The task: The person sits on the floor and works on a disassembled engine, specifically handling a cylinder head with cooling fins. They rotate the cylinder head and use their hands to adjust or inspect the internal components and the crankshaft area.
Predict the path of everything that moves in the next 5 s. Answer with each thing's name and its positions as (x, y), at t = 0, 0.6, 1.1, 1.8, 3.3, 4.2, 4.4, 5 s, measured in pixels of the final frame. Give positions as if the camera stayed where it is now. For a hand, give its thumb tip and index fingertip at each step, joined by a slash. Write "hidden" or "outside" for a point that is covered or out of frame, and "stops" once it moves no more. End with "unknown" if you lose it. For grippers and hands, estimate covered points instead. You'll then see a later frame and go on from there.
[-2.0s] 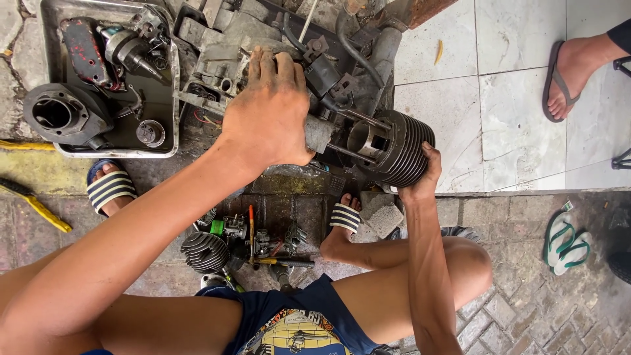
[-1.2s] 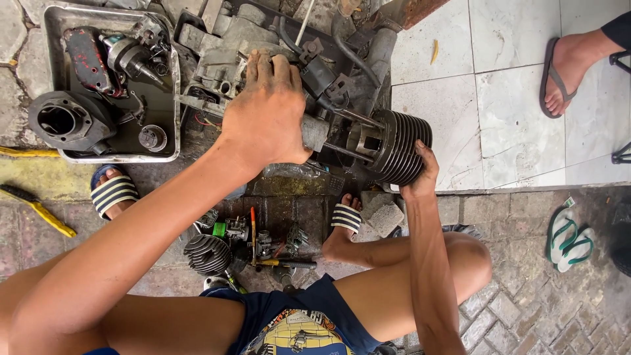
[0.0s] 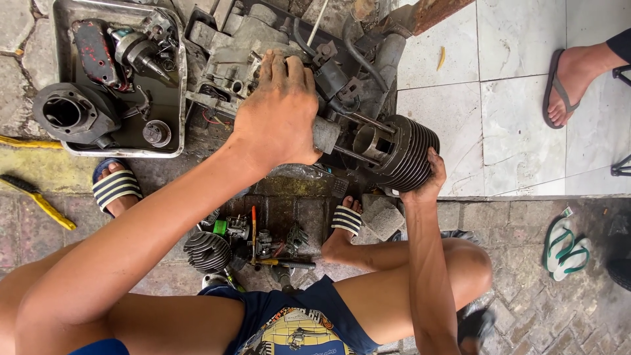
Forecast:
left hand: (319, 156)/(296, 80) (321, 152)/(331, 76) (370, 154)/(379, 144) (363, 124)/(361, 131) (367, 183)/(365, 172) (366, 159)/(368, 168) (365, 158)/(371, 169) (356, 160)/(362, 166)
right hand: (432, 155)/(433, 155) (431, 153)/(430, 149) (430, 156)/(416, 145) (428, 154)/(415, 147) stops

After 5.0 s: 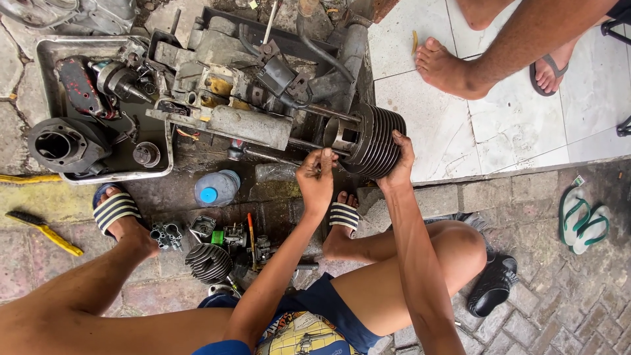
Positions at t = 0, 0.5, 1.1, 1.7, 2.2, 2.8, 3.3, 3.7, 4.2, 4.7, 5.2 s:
left hand: (326, 151)/(333, 156) (349, 172)/(334, 153) (370, 165)/(346, 146) (374, 167)/(349, 149) (376, 165)/(351, 149) (259, 174)/(226, 161) (260, 144)/(208, 127) (258, 140)/(210, 128) (283, 118)/(215, 130) (235, 121)/(199, 132) (218, 138)/(186, 140)
right hand: (400, 139)/(391, 134) (397, 135)/(387, 132) (385, 135)/(385, 136) (377, 134)/(391, 140) (380, 132)/(389, 136) (386, 137)/(392, 137) (387, 138)/(387, 138) (388, 139)/(390, 140) (385, 136)/(394, 139) (380, 131)/(396, 138) (383, 136)/(394, 140)

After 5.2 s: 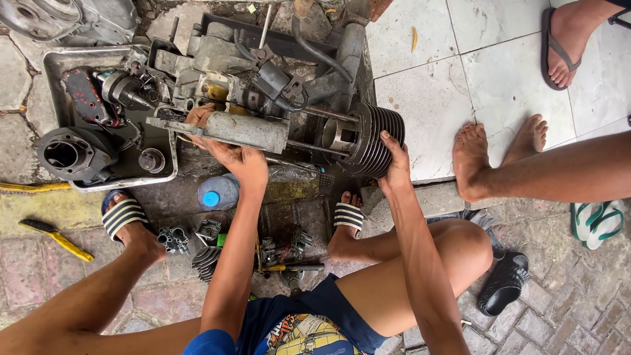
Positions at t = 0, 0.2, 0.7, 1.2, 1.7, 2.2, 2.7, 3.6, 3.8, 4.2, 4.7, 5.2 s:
black finned engine cylinder: (371, 140) (371, 140) (371, 140) (372, 140) (374, 144) (373, 144) (372, 143) (377, 147) (380, 147) (386, 150) (380, 149) (374, 144)
left hand: (220, 143)/(189, 147) (220, 140)/(187, 144) (263, 145)/(216, 141) (371, 170)/(332, 154) (364, 161)/(343, 152) (351, 151)/(344, 148) (321, 159)/(328, 154) (293, 151)/(308, 138) (290, 155)/(314, 146) (293, 145)/(310, 148) (346, 164)/(338, 154) (372, 170)/(357, 156)
right hand: (385, 136)/(397, 139) (384, 136)/(395, 139) (388, 141)/(399, 145) (384, 138)/(396, 143) (382, 138)/(393, 145) (380, 140)/(388, 146) (385, 137)/(395, 145) (393, 138)/(393, 144) (398, 139)/(396, 145) (405, 142)/(401, 148) (400, 140)/(395, 141) (394, 136)/(389, 137)

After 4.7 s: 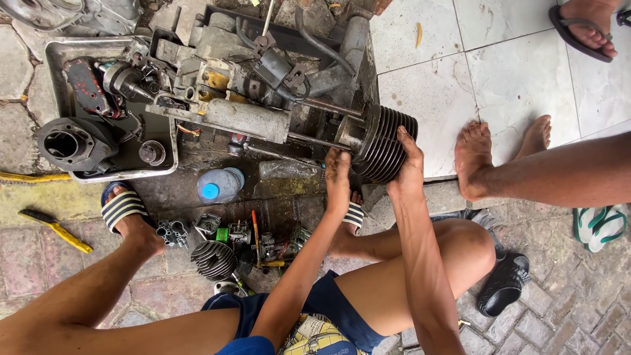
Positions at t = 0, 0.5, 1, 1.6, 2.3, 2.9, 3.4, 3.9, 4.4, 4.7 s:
left hand: (347, 158)/(340, 149) (374, 165)/(359, 151) (374, 158)/(359, 151) (375, 156)/(356, 145) (373, 168)/(350, 152) (375, 166)/(352, 153) (368, 168)/(349, 156) (346, 174)/(354, 166) (348, 143)/(370, 138) (349, 134)/(371, 132)

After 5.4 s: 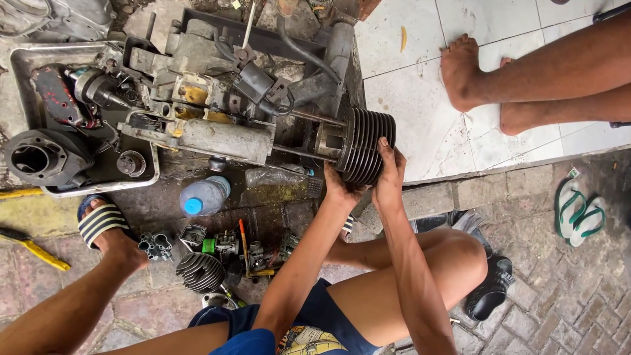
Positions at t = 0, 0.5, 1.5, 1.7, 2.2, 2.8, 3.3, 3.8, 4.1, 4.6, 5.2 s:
right hand: (386, 146)/(387, 149) (383, 143)/(387, 149) (375, 154)/(378, 147) (379, 149)/(371, 146) (402, 149)/(392, 142) (383, 149)/(388, 153) (383, 147)/(388, 153) (381, 147)/(389, 153) (378, 150)/(388, 153) (380, 148)/(382, 147) (424, 144)/(392, 140)

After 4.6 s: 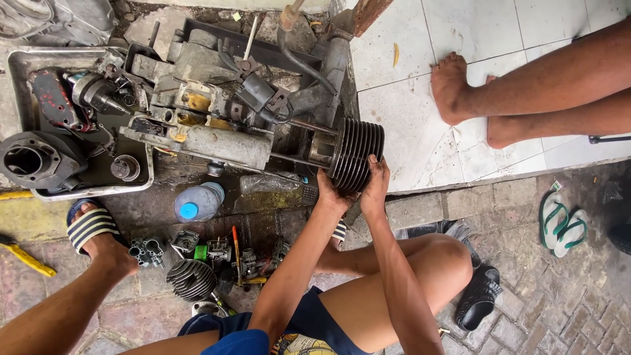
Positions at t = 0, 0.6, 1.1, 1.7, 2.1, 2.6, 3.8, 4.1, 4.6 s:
left hand: (333, 160)/(352, 157) (329, 161)/(353, 157) (328, 167)/(349, 161) (323, 158)/(346, 162) (331, 160)/(353, 158) (328, 162)/(349, 159) (315, 164)/(337, 159) (333, 183)/(330, 172) (336, 182)/(334, 172)
right hand: (375, 157)/(377, 155) (416, 153)/(386, 149) (417, 127)/(384, 114) (429, 147)/(411, 131) (475, 168)/(461, 147) (426, 141)/(400, 129) (388, 161)/(377, 154) (382, 156)/(370, 152) (389, 156)/(379, 150)

